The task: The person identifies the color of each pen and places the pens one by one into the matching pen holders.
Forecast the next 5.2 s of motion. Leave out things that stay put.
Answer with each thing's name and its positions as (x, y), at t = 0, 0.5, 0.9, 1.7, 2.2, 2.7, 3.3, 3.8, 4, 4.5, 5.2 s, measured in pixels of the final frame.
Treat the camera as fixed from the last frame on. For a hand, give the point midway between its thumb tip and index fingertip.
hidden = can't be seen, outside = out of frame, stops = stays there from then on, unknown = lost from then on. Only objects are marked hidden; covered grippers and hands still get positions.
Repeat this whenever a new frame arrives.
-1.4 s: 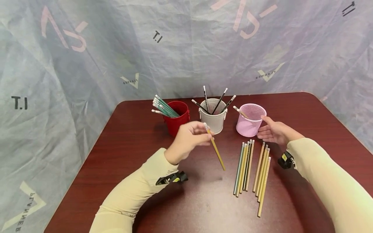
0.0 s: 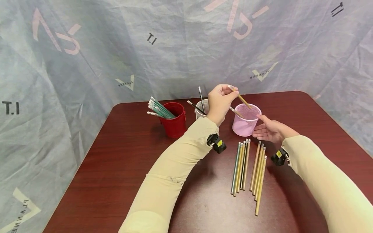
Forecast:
yellow pencil: (241, 98) (243, 107) (246, 113) (238, 114) hidden hidden hidden hidden hidden hidden hidden
green pencil: (235, 168) (235, 168) (235, 168) (235, 168) (235, 168) (228, 167) (222, 143) (168, 94) (157, 87) (156, 95) (159, 102)
left hand: (237, 90) (245, 98) (249, 105) (243, 126) (237, 160) (233, 162) (221, 143) (170, 95) (160, 89) (156, 97) (156, 102)

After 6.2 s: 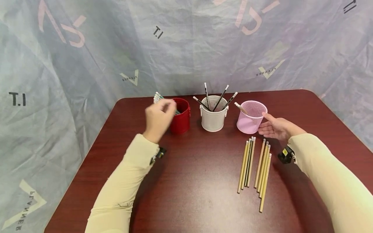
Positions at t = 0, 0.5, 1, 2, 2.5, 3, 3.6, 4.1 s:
yellow pencil: (243, 167) (243, 167) (241, 167) (243, 119) (239, 98) (246, 103) (246, 106) (243, 110)
left hand: (175, 105) (228, 169) (241, 169) (243, 129) (246, 103) (251, 110) (252, 113) (246, 120)

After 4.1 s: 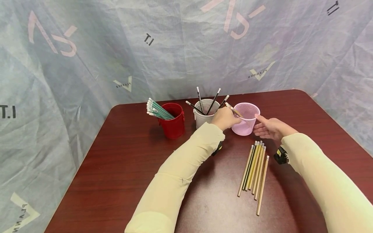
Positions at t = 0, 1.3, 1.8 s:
left hand: (238, 122) (244, 160) unknown

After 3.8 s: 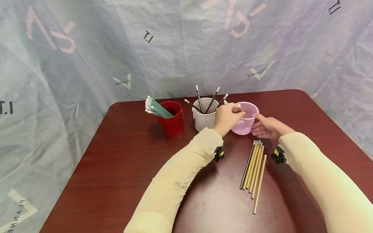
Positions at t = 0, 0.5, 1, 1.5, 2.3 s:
black pencil: (248, 165) (248, 165) (248, 165) (242, 156) (230, 139)
left hand: (243, 112) (242, 116) (245, 145) unknown

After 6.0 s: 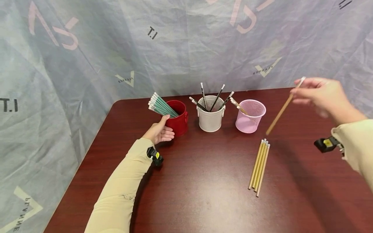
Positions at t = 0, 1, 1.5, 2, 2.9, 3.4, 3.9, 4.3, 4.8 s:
yellow pencil: (286, 106) (262, 101) (246, 108) (242, 108) hidden hidden hidden hidden hidden
yellow pencil: (263, 170) (263, 170) (263, 170) (263, 170) (270, 171) (272, 148) (279, 130) (284, 109) (292, 77)
right hand: (295, 90) (269, 91) (250, 106) (276, 135) (265, 152) (271, 126) (279, 103) (292, 84) (307, 51)

